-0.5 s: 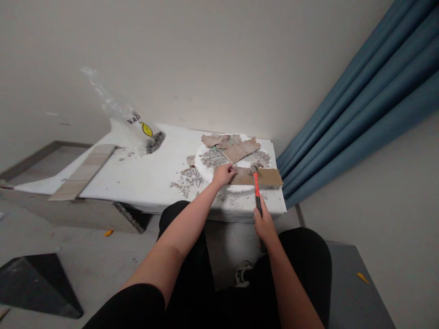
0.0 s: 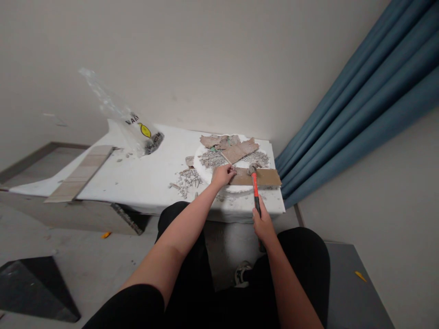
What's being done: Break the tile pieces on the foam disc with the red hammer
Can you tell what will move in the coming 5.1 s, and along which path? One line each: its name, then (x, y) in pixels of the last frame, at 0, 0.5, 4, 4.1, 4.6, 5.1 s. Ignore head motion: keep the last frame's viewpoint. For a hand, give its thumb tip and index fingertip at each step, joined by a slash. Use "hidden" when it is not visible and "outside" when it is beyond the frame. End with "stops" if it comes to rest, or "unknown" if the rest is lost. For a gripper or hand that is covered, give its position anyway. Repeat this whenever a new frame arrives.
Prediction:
left hand: (235, 173)/(235, 174) (236, 175)/(235, 174) (196, 175)/(192, 175) (193, 170)/(189, 170) (228, 165)/(225, 166) (238, 171)/(235, 174)

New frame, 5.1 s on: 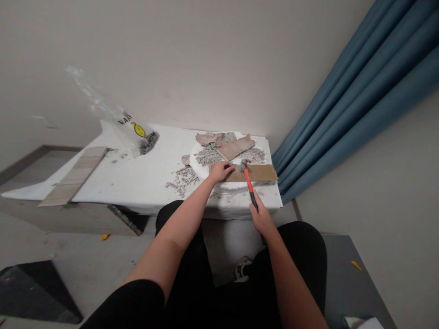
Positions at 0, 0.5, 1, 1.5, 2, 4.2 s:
left hand: (234, 168)/(232, 171) (234, 169)/(232, 171) (234, 169)/(233, 172) (234, 170)/(233, 173) (235, 171)/(233, 174) (197, 182)/(196, 181)

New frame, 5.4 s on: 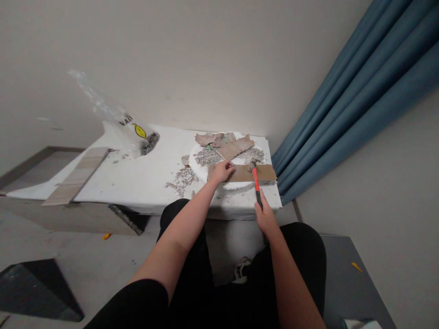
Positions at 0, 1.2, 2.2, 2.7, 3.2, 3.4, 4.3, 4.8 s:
red hammer with black grip: (257, 186) (247, 185) (246, 187) (251, 187) stops
left hand: (234, 170)/(233, 169) (235, 172)/(234, 164) (209, 158)/(208, 149) unknown
right hand: (256, 203)/(259, 189) (249, 202)/(250, 185) (245, 205)/(248, 190) unknown

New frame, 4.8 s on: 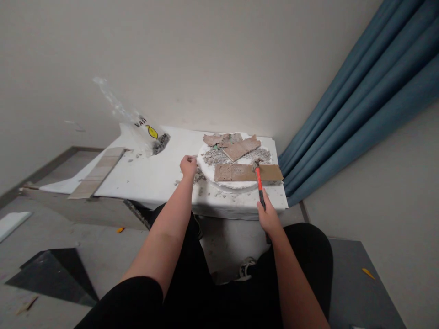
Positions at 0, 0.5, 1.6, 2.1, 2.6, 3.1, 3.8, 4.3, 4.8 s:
left hand: (195, 160)/(195, 160) (242, 167)/(241, 168) (242, 169)/(242, 170) (242, 169)/(242, 170) (242, 171)/(241, 162) (242, 172)/(242, 162) (222, 157)/(220, 148) (195, 176)/(194, 175) (203, 181)/(202, 176)

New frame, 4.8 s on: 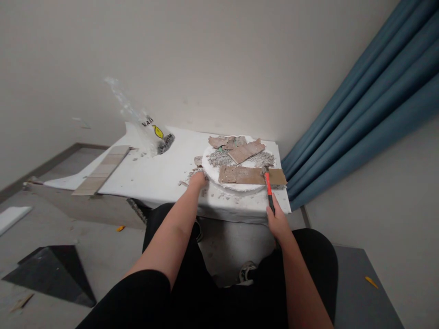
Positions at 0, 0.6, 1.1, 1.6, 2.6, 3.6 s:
red hammer with black grip: (270, 191) (268, 190) (269, 190) (269, 190) (264, 182) (261, 185)
left hand: (207, 182)/(205, 178) (203, 167)/(201, 167) (246, 170)/(246, 172) (248, 172)/(247, 174) (248, 174)/(249, 163) (239, 166)/(238, 156)
right hand: (267, 206)/(271, 192) (266, 206)/(270, 192) (267, 207)/(271, 193) (267, 207)/(271, 192) (264, 201)/(266, 185) (261, 203)/(263, 187)

